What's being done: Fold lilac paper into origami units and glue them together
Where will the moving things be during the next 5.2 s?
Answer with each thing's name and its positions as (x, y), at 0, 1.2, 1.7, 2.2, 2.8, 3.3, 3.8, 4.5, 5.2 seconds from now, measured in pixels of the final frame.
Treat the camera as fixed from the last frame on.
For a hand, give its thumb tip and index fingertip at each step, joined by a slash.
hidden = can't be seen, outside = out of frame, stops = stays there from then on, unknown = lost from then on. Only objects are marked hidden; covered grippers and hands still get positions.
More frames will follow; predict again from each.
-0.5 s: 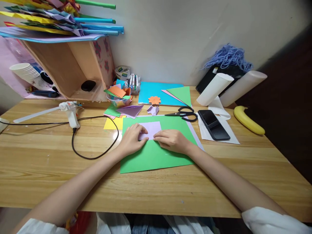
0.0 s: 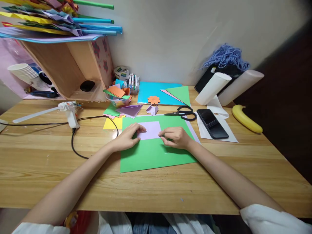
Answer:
lilac paper sheet: (149, 130) (152, 140) (152, 141) (152, 141) (150, 142) (150, 143) (151, 143) (153, 143) (148, 142)
left hand: (139, 138)/(147, 132) (146, 133)/(140, 140) (148, 138)/(145, 132) (147, 138)/(148, 134) (146, 137)/(147, 134) (147, 137)/(149, 134) (150, 141)/(147, 139) (149, 141)/(149, 134) (144, 133)/(142, 135)
right hand: (162, 138)/(165, 142) (159, 130)/(160, 133) (158, 133)/(159, 133) (158, 132)/(158, 131) (157, 139)/(152, 139) (156, 139)/(153, 139) (156, 139)/(154, 139) (161, 136)/(163, 138) (156, 141)/(151, 139)

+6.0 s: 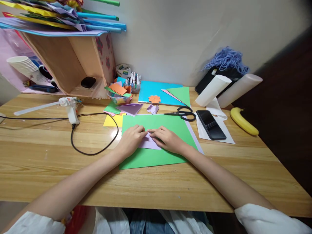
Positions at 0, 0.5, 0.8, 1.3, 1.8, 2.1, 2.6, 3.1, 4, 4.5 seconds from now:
left hand: (144, 135)/(146, 135) (142, 140)/(145, 138) (142, 140)/(143, 138) (140, 148)/(137, 145) (146, 136)/(148, 133) (146, 136)/(150, 133) (146, 135)/(148, 135) (147, 135)/(148, 135) (149, 139)/(146, 136) (149, 139)/(145, 138)

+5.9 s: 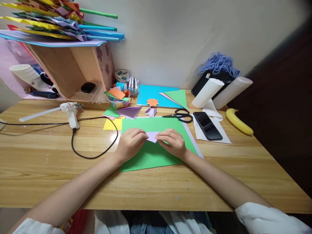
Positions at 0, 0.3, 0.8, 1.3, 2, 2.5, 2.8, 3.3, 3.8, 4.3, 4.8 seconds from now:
lilac paper sheet: (152, 136) (150, 138) (148, 136) (149, 136) (149, 136) (150, 136) (151, 136) (149, 136) (151, 139) (150, 143) (150, 144)
left hand: (146, 138)/(147, 138) (145, 142)/(145, 143) (145, 139)/(142, 141) (144, 137)/(140, 141) (147, 138)/(153, 135) (140, 140)/(152, 135) (150, 140)/(151, 136) (141, 140)/(150, 137) (149, 135)/(151, 139) (151, 140)/(152, 140) (152, 139)/(152, 142)
right hand: (159, 139)/(156, 139) (155, 143)/(153, 145) (153, 136)/(156, 138) (152, 135)/(157, 137) (153, 141)/(149, 140) (161, 137)/(157, 142) (160, 138)/(157, 141) (155, 140)/(152, 138) (156, 136)/(153, 136) (154, 139)/(153, 138) (155, 138)/(154, 140)

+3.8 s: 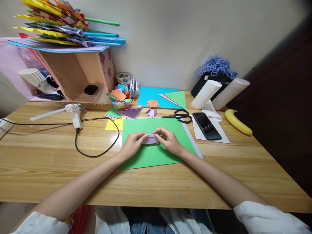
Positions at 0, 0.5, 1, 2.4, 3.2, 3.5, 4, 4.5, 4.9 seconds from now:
lilac paper sheet: (151, 138) (150, 142) (150, 144) (149, 145) (153, 145) (152, 144) (153, 138) (153, 141) (153, 144)
left hand: (149, 135)/(151, 138) (151, 139)/(152, 139) (152, 139)/(152, 142) (151, 135)/(149, 142) (152, 141)/(151, 144) (151, 140)/(152, 143) (147, 134)/(152, 135) (149, 136)/(150, 138) (150, 136)/(150, 140)
right hand: (156, 136)/(153, 135) (154, 138)/(153, 137) (155, 138)/(154, 139) (152, 141)/(154, 142) (153, 138)/(154, 140) (153, 142)/(154, 141) (156, 134)/(159, 135) (154, 137)/(153, 136) (152, 139)/(153, 139)

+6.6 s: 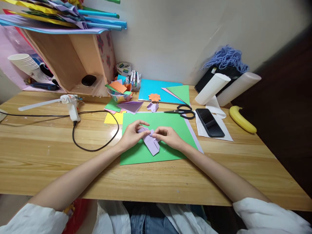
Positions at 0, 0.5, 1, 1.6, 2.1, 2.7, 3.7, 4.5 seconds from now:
left hand: (151, 132)/(149, 126) (154, 135)/(148, 127) (154, 136)/(150, 129) (153, 137)/(151, 129) (152, 133)/(149, 127) (154, 135)/(152, 136) stops

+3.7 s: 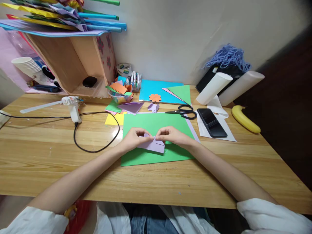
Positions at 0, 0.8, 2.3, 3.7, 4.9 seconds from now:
lilac paper sheet: (152, 144) (153, 144) (153, 145) (154, 138) (154, 147)
left hand: (154, 138)/(152, 140) (155, 137)/(153, 139) (155, 138)/(153, 141) (151, 131)/(148, 136) (154, 143)/(152, 144)
right hand: (155, 140)/(156, 141) (157, 138)/(157, 140) (157, 138)/(156, 140) (154, 133)/(154, 133) (154, 141)/(156, 143)

